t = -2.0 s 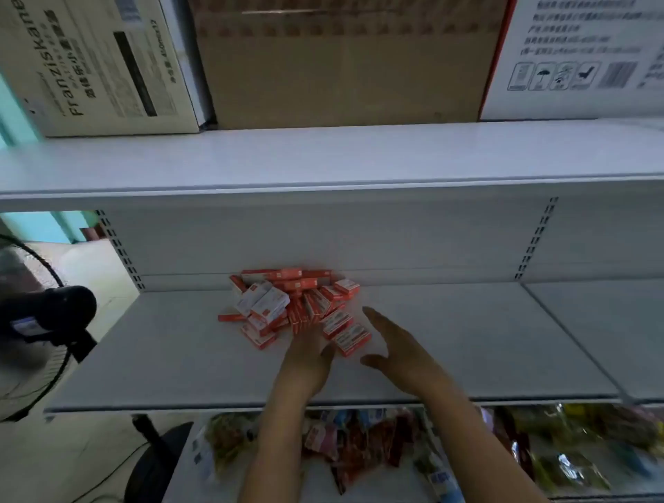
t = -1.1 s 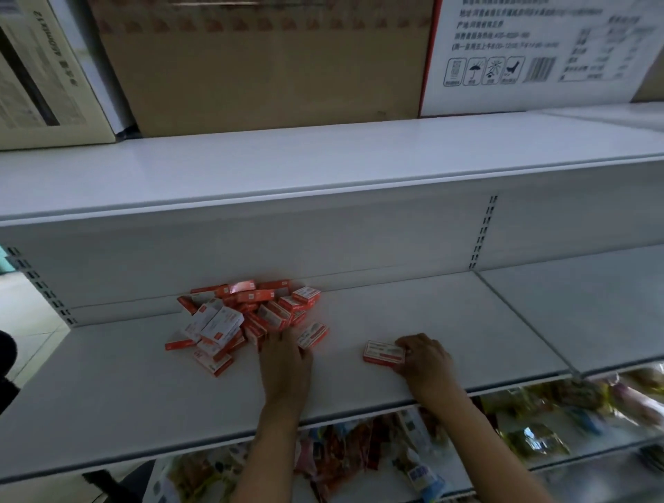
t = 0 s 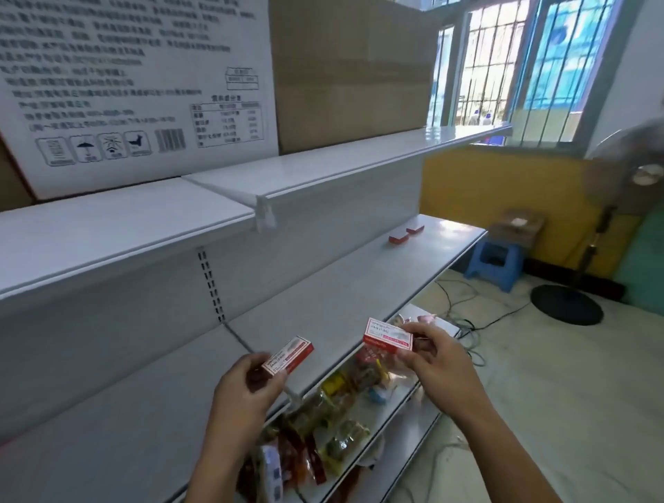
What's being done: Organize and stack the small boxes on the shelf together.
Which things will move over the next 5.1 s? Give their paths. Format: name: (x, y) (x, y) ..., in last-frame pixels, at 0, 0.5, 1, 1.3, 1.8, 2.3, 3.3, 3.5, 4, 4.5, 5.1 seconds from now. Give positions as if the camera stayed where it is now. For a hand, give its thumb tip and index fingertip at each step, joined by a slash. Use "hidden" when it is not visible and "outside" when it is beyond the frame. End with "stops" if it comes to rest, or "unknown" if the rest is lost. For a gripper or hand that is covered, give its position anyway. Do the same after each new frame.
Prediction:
small red and white box: (388, 335) (453, 265) (462, 226) (437, 219) (418, 226) (418, 226) (418, 226) (418, 226) hidden hidden hidden
small red and white box: (287, 356) (381, 274) (408, 230) (407, 223) (408, 221) (413, 222) stops
left hand: (284, 374)/(276, 358) (385, 278)/(379, 268) (411, 232)/(406, 225) (411, 222)/(404, 217) (410, 221)/(408, 214) (414, 222)/(410, 217) (420, 224)/(408, 214) (422, 222)/(414, 214) (349, 299)/(332, 295) (248, 426)/(213, 428) outside
right hand: (399, 355)/(398, 329) (459, 277)/(459, 259) (470, 232)/(466, 221) (442, 223)/(439, 216) (423, 226)/(416, 220) (442, 232)/(434, 223) (446, 228)/(438, 224) (441, 216)/(434, 210) (376, 262)/(359, 249) (289, 362)/(262, 349) outside

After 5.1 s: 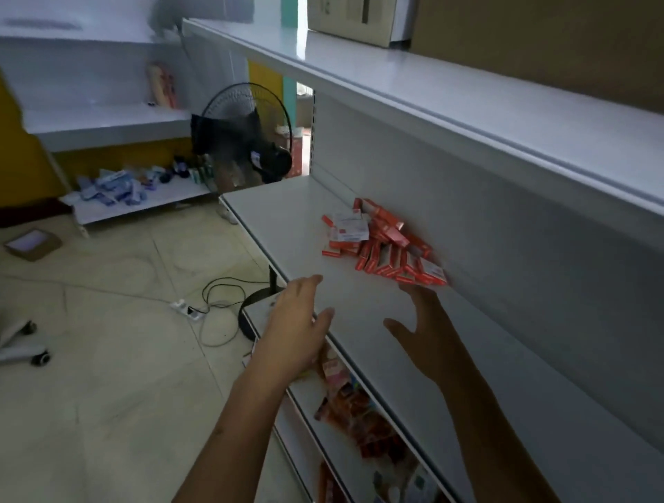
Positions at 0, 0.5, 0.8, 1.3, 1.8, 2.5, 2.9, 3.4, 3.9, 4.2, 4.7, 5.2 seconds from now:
small red and white box: hidden hidden hidden (364, 289) (363, 301) (413, 334) outside hidden hidden hidden hidden hidden
small white box with red sides: (353, 230) (353, 230) (353, 230) (361, 256) (350, 263) (355, 234) (492, 349) outside hidden hidden hidden hidden
left hand: (331, 303)/(320, 270) (337, 255)/(340, 231) (346, 241)/(346, 224) (351, 266)/(354, 248) (331, 261)/(358, 252) (346, 242)/(358, 223) (476, 366)/(490, 343) outside unknown
right hand: (384, 319)/(398, 284) (350, 267)/(378, 235) (350, 254)/(370, 232) (370, 295)/(381, 289) (345, 309)/(398, 294) (406, 341)/(434, 342) outside unknown

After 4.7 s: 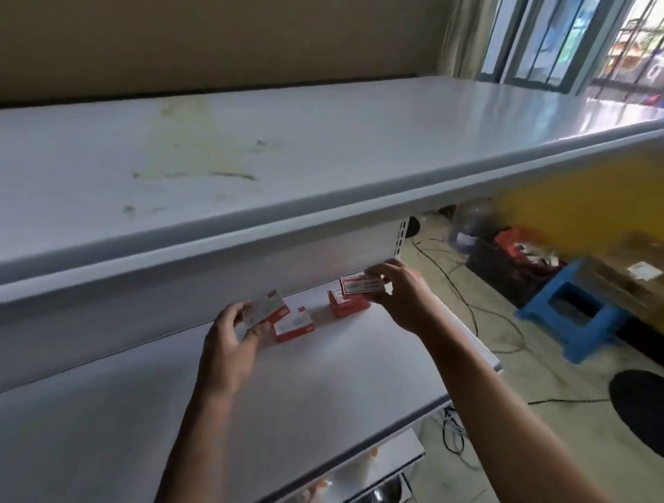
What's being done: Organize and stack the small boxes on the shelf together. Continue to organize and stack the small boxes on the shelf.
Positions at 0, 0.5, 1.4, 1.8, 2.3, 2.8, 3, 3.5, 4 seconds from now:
small red and white box: (362, 285) (352, 287) (345, 289) stops
small white box with red sides: (265, 310) (286, 314) stops
left hand: (265, 324)/(254, 303) (284, 331)/(276, 306) (255, 350)/(232, 319) outside unknown
right hand: (368, 294)/(366, 272) (360, 294)/(354, 273) (336, 305)/(336, 271) (117, 406)/(112, 356) outside outside unknown

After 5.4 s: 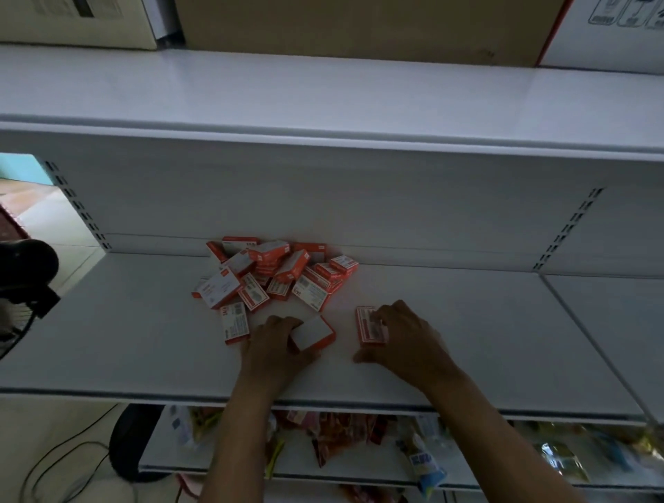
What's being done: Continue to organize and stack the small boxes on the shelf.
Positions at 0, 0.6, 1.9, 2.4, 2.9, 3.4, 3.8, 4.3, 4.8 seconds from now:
small white box with red sides: (312, 334) (324, 337) (458, 335) (465, 334) (542, 334) outside outside outside outside
small red and white box: (370, 325) (391, 334) (524, 334) (561, 351) outside outside outside outside outside
left hand: (321, 346)/(303, 321) (327, 345)/(314, 319) (438, 333)/(439, 286) (476, 354)/(453, 303) (564, 345)/(525, 329) outside outside outside outside
right hand: (353, 353)/(373, 311) (380, 343)/(373, 318) (528, 344)/(519, 325) (572, 361)/(571, 347) outside outside outside outside outside

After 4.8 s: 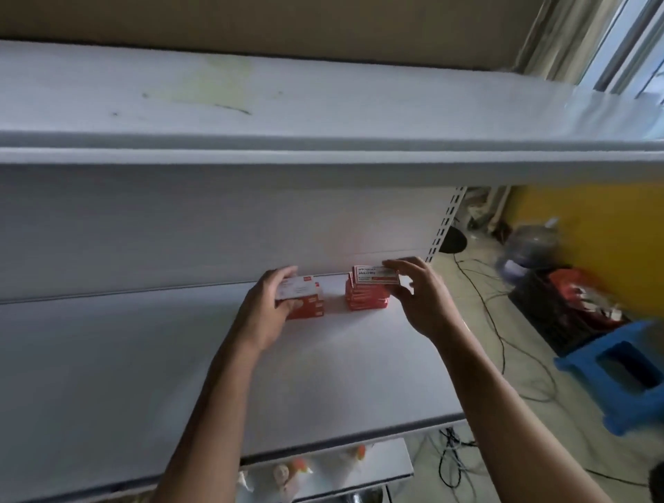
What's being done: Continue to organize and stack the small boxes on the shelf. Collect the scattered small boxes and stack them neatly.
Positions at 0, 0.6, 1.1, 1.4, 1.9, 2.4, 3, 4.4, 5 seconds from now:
left hand: (296, 302)/(296, 269) (300, 307)/(300, 268) (293, 307)/(280, 264) (235, 325)/(225, 289) outside unknown
right hand: (388, 287)/(384, 263) (384, 286)/(376, 263) (386, 286)/(378, 259) (368, 290)/(367, 254) outside outside outside outside outside

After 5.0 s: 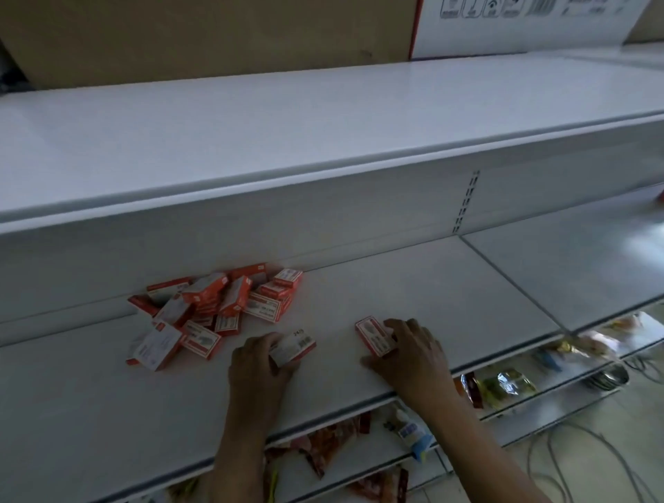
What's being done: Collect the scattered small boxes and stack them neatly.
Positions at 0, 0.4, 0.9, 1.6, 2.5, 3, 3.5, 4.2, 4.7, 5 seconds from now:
small red and white box with barcode: (293, 347) (293, 340) (404, 308) outside outside outside outside outside outside outside
small red and white box: (375, 336) (366, 322) (496, 301) outside outside outside outside outside outside hidden
left hand: (294, 362)/(280, 337) (298, 352)/(284, 332) (411, 323)/(396, 306) outside outside outside outside outside outside outside/(663, 219)
right hand: (364, 355)/(382, 318) (373, 331)/(380, 312) (494, 317)/(497, 296) outside outside outside outside outside outside outside

